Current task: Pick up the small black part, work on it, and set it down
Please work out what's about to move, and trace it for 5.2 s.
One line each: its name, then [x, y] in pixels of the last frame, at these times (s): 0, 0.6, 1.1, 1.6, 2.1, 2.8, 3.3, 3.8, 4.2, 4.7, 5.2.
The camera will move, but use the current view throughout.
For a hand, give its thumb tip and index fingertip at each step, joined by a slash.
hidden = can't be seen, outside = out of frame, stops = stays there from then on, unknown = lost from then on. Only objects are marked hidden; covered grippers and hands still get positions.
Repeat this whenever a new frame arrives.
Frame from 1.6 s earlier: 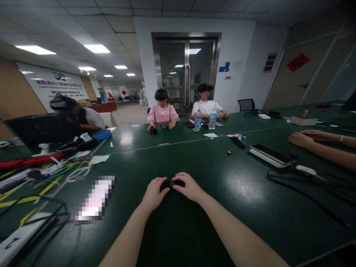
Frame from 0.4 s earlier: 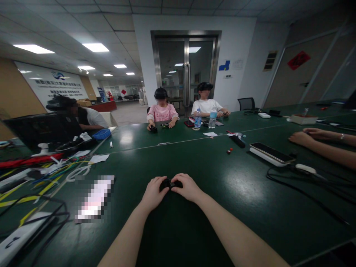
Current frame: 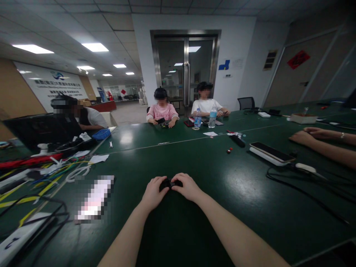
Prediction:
small black and silver part: [171, 182] [175, 176] [179, 171] [183, 168] [184, 169] [184, 169] [172, 180] stops
right hand: [173, 188]/[172, 183] [176, 180]/[175, 177] [180, 175]/[179, 171] [185, 170]/[183, 165] [187, 168]/[185, 165] [186, 169]/[185, 165] [174, 183]/[172, 178] [173, 190]/[170, 183] [181, 173]/[178, 172] [185, 171]/[181, 169] [185, 172]/[181, 170]

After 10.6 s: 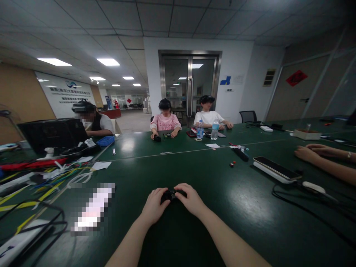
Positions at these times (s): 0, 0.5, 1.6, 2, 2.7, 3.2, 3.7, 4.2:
small black and silver part: [173, 195] [172, 196] [173, 194] [176, 189] [180, 185] [183, 182] [186, 181] [187, 181]
right hand: [177, 194]/[174, 189] [175, 202]/[173, 194] [176, 197]/[174, 193] [179, 193]/[177, 188] [182, 189]/[180, 184] [185, 185]/[184, 179] [188, 182]/[186, 177] [189, 180]/[188, 177]

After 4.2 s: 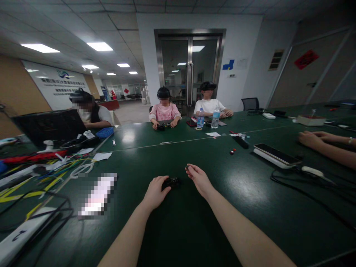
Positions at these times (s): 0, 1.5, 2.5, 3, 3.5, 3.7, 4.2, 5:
small black and silver part: [187, 168] [172, 183] stops
right hand: [189, 168]/[187, 165] [175, 189]/[172, 183] [188, 171]/[184, 168] stops

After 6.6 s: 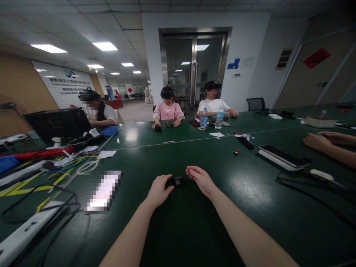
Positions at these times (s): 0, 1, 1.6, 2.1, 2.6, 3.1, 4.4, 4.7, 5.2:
small black and silver part: [177, 181] [177, 181] [177, 181] [177, 181] [177, 181] [177, 181] [188, 169] [190, 168] [191, 168]
right hand: [191, 171]/[188, 168] [191, 171]/[188, 168] [190, 171]/[188, 168] [186, 175]/[183, 172] [179, 187]/[177, 180] [179, 187]/[177, 182] [191, 170]/[189, 166] [193, 168]/[190, 165] [194, 167]/[191, 165]

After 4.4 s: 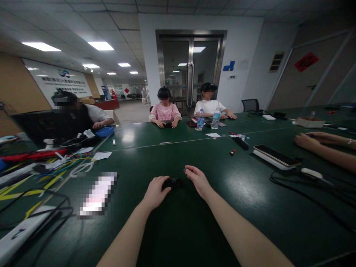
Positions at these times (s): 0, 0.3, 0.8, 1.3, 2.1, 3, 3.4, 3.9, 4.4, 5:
small black and silver part: [185, 170] [187, 169] [188, 169] [188, 169] [182, 172] [175, 181] stops
right hand: [187, 171]/[186, 167] [189, 169]/[187, 166] [191, 168]/[188, 165] [190, 168]/[188, 166] [183, 174]/[182, 169] [178, 181]/[176, 175] [190, 169]/[187, 167] stops

